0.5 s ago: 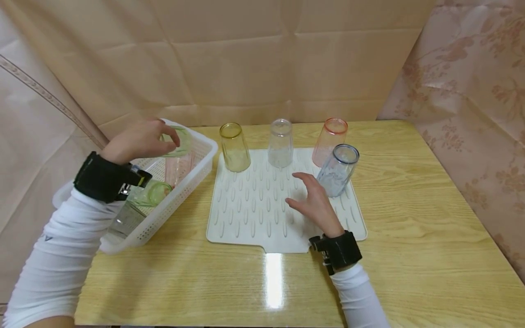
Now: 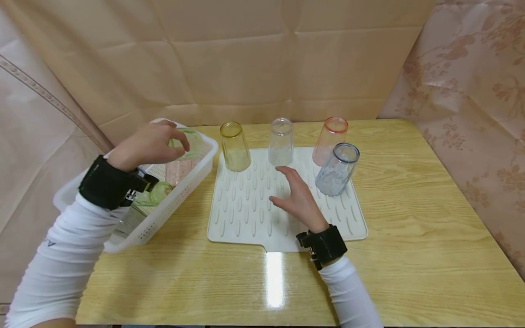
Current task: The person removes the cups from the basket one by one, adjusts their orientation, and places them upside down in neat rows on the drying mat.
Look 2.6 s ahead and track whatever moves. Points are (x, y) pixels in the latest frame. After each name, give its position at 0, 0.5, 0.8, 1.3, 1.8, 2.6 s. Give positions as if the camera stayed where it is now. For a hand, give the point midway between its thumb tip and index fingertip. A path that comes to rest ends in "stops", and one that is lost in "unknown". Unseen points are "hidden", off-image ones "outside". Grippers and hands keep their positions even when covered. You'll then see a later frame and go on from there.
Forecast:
green faceted glass cup: (182, 146) (196, 150) (200, 152) (215, 157) (235, 167) (255, 173)
left hand: (185, 151) (197, 158) (204, 160) (218, 166) (238, 172) (262, 172)
right hand: (274, 183) (262, 182) (260, 180) (252, 175) (242, 171) (248, 172)

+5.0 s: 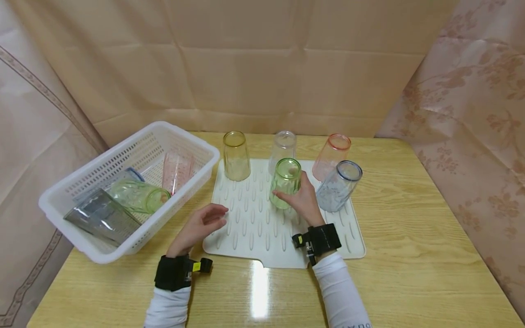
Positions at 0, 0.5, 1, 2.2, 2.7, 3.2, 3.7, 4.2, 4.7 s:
left hand: (227, 217) (228, 217) (229, 216) (220, 207) (201, 190) (170, 179) (151, 178) (154, 190) (156, 197)
right hand: (284, 181) (287, 177) (287, 176) (301, 188) unknown

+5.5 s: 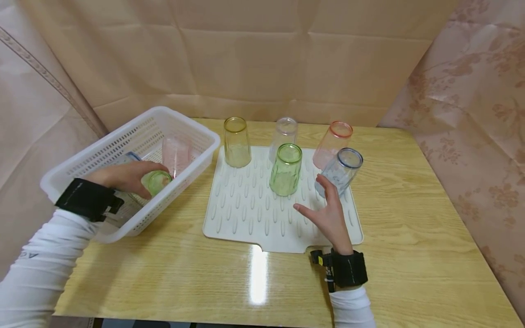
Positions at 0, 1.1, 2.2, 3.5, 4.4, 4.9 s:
green faceted glass cup: (149, 180) (138, 163) (128, 152) (169, 156) (209, 159) (227, 162)
left hand: (161, 187) (144, 162) (131, 149) (168, 153) (200, 156) (217, 160)

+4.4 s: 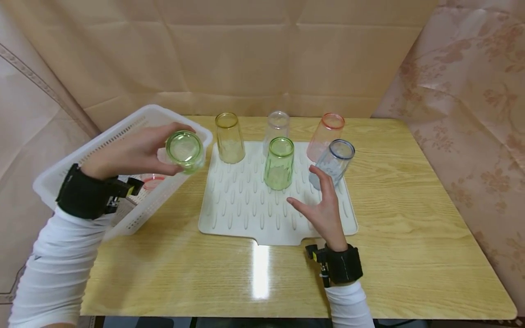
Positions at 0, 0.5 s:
green faceted glass cup: (186, 152) (205, 156)
left hand: (190, 153) (208, 156)

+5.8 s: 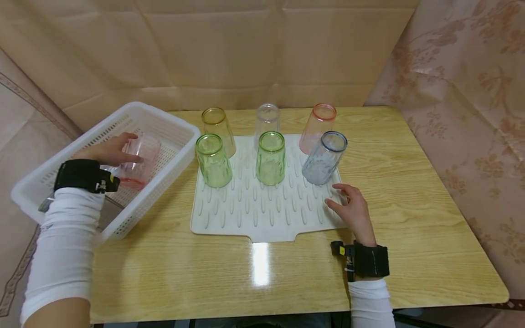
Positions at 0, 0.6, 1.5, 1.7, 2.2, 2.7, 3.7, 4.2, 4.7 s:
pink translucent glass cup: (139, 161) (146, 159) (146, 158) (144, 156) (141, 150) (138, 143) (142, 154) (156, 167) (195, 178)
left hand: (140, 149) (146, 148) (151, 150) (151, 149) (149, 143) (146, 135) (160, 144) (175, 159) (200, 173)
right hand: (331, 194) (331, 194) (333, 193) (332, 194) (332, 194) (330, 194) (321, 190) (313, 189) (300, 188)

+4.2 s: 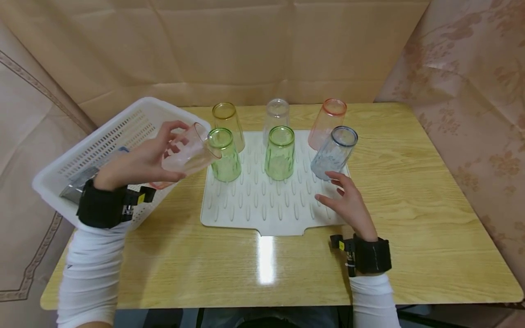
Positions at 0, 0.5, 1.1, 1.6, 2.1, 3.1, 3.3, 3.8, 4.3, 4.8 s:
pink translucent glass cup: (186, 155) (216, 167) (243, 182) (260, 191) (264, 193) (273, 194) (271, 195) (271, 197) (272, 194) (274, 193)
left hand: (188, 153) (211, 167) (239, 183) (259, 192) (267, 195) (255, 197) (257, 197) (258, 198) (257, 194) (260, 191)
right hand: (322, 185) (309, 184) (283, 182) (269, 184) (275, 187) (292, 188) (290, 189) (290, 190) (292, 189) (279, 194)

